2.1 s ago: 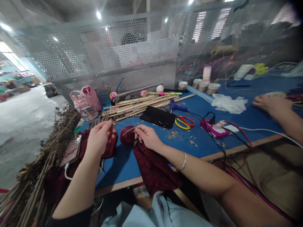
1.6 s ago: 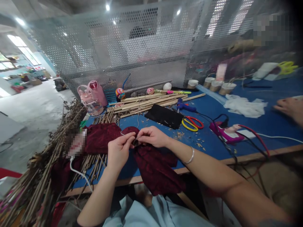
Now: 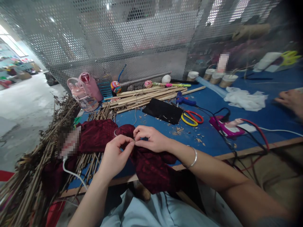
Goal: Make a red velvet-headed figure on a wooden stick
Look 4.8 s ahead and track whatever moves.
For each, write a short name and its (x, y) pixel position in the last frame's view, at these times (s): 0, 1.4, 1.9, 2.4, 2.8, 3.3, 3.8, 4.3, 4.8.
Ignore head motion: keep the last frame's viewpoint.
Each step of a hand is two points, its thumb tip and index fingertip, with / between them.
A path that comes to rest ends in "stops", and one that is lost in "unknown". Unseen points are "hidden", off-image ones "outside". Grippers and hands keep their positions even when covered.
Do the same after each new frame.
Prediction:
red velvet-headed figure on a wooden stick: (145, 158) (145, 153) (146, 161) (146, 157) (148, 164) (146, 162) (142, 167) (139, 166) (139, 166)
short white tie string: (130, 140) (136, 139) (134, 129) (133, 125) (139, 141) (136, 137) (132, 135) (131, 145) (135, 146)
left hand: (133, 142)/(134, 143) (127, 142)/(119, 153) (134, 131)/(132, 136) (134, 140)/(136, 130) (135, 160)/(141, 157) (135, 144)/(131, 133) (133, 144)/(125, 128) (119, 152)/(113, 153) (123, 147)/(116, 149)
right hand: (136, 143)/(138, 145) (144, 120)/(151, 124) (135, 144)/(131, 136) (135, 133)/(141, 138) (135, 141)/(137, 146) (135, 136)/(133, 136) (131, 143)/(134, 145) (138, 128)/(138, 132) (137, 123)/(141, 125)

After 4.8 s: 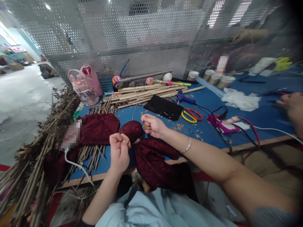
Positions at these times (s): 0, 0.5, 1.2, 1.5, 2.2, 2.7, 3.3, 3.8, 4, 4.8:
red velvet-headed figure on a wooden stick: (146, 151) (146, 151) (146, 141) (150, 146) (152, 146) (147, 142) (144, 139) (112, 134) (117, 134) (131, 139)
short white tie string: (137, 140) (138, 133) (134, 126) (142, 122) (145, 125) (144, 125) (141, 123) (102, 113) (107, 115) (122, 118)
long thin white string: (134, 113) (134, 113) (134, 113) (134, 113) (134, 113) (134, 113) (134, 113) (134, 113) (141, 131) (139, 115)
left hand: (127, 139)/(121, 140) (131, 132)/(127, 130) (131, 126)/(131, 128) (145, 136)/(145, 137) (154, 155)/(153, 134) (130, 129)/(130, 136) (135, 122)/(140, 117) (80, 108)/(118, 100) unknown
right hand: (141, 117)/(145, 119) (139, 115)/(141, 116) (137, 122)/(140, 106) (144, 132)/(146, 131) (151, 130)/(150, 135) (168, 136)/(165, 124) (150, 129)/(144, 128) (160, 106)/(155, 96) (136, 121)/(122, 115) (158, 114)/(153, 103)

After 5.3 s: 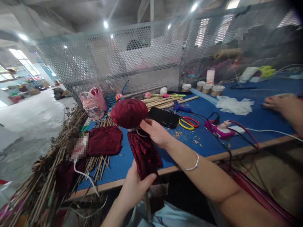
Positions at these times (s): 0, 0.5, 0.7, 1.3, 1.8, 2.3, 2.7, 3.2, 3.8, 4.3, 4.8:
red velvet-headed figure on a wooden stick: (139, 142) (151, 142) (191, 121) (154, 158) (148, 155) (150, 164) (142, 164) (147, 161) (144, 134) (153, 140) (139, 144)
short white tie string: (136, 131) (148, 127) (197, 89) (159, 124) (141, 141) (146, 150) hidden hidden hidden hidden hidden
left hand: (154, 173)/(147, 158) (159, 150)/(141, 128) (156, 176)/(160, 162) (148, 140)/(151, 131) (147, 141)/(147, 137) (151, 151)/(155, 148) (138, 144)/(132, 132) (145, 143)/(150, 139) (143, 117)/(143, 114) (155, 124)/(156, 125) (138, 131)/(139, 131)
right hand: (140, 121)/(131, 124) (149, 129)/(146, 119) (190, 94)/(185, 87) (160, 147)/(152, 149) (158, 140)/(158, 131) (156, 151)/(147, 123) (147, 159)/(146, 130) (158, 135)/(152, 125) outside outside (162, 203)/(161, 193)

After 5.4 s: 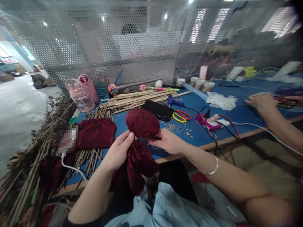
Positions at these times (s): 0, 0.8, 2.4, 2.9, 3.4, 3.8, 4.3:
red velvet-headed figure on a wooden stick: (137, 150) (148, 160) (162, 170) (150, 168) (138, 159) (166, 163) (145, 165)
long thin white string: (149, 141) (131, 119) hidden hidden (147, 152) (149, 147) (130, 120)
left hand: (135, 133)/(140, 130) (146, 151)/(146, 157) (157, 166)/(159, 166) (143, 158)/(150, 164) (134, 151)/(134, 149) (161, 169)/(159, 172) (139, 155)/(143, 153)
right hand: (148, 141)/(144, 142) (144, 148)/(145, 148) unknown

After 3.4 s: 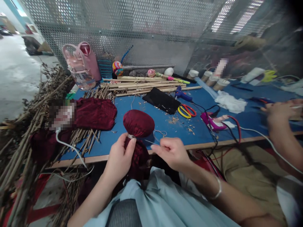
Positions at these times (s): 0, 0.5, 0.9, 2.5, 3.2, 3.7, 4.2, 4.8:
red velvet-headed figure on a wooden stick: (137, 146) (168, 156) (145, 154) (136, 148) (134, 147) (129, 145) (134, 152) (133, 141)
long thin white string: (149, 141) (153, 136) (135, 104) (133, 102) (142, 142) (149, 145) (144, 141) (139, 138)
left hand: (134, 138)/(134, 136) (162, 160)/(159, 163) (141, 143)/(145, 142) (132, 141)/(131, 133) (134, 140)/(133, 139) (130, 139)/(127, 139) (135, 147)/(136, 143) (133, 134)/(127, 134)
right hand: (152, 145)/(167, 154) (140, 129)/(154, 124) (154, 125)/(148, 132) (137, 130)/(143, 135) (166, 140)/(168, 156) (161, 154)/(181, 158) unknown

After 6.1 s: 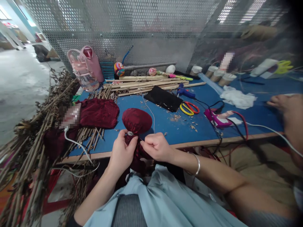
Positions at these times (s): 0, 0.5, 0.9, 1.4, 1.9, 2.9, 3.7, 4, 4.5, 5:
red velvet-headed figure on a wooden stick: (135, 137) (133, 144) (142, 132) (141, 131) (141, 132) (132, 137) (137, 137) (163, 146) (128, 131) (141, 137)
long thin white string: (152, 119) (150, 113) (145, 102) (148, 101) (149, 98) (154, 111) (148, 113) (145, 125) (147, 118) (154, 111)
left hand: (137, 136)/(133, 133) (133, 135)/(136, 133) (134, 152)/(135, 138) (128, 139)/(131, 141) (151, 121)/(145, 125) (140, 137)/(137, 134) (138, 137)/(135, 136) (164, 151)/(161, 149) (131, 126)/(131, 129) (143, 135)/(142, 135)
right hand: (141, 141)/(154, 147) (140, 130)/(155, 135) (146, 115)/(156, 124) (148, 115)/(156, 124) (149, 115)/(158, 124) (144, 134)/(154, 137) (164, 135)/(175, 148) (127, 110)/(141, 112) (169, 127)/(166, 141) (159, 143)/(173, 150)

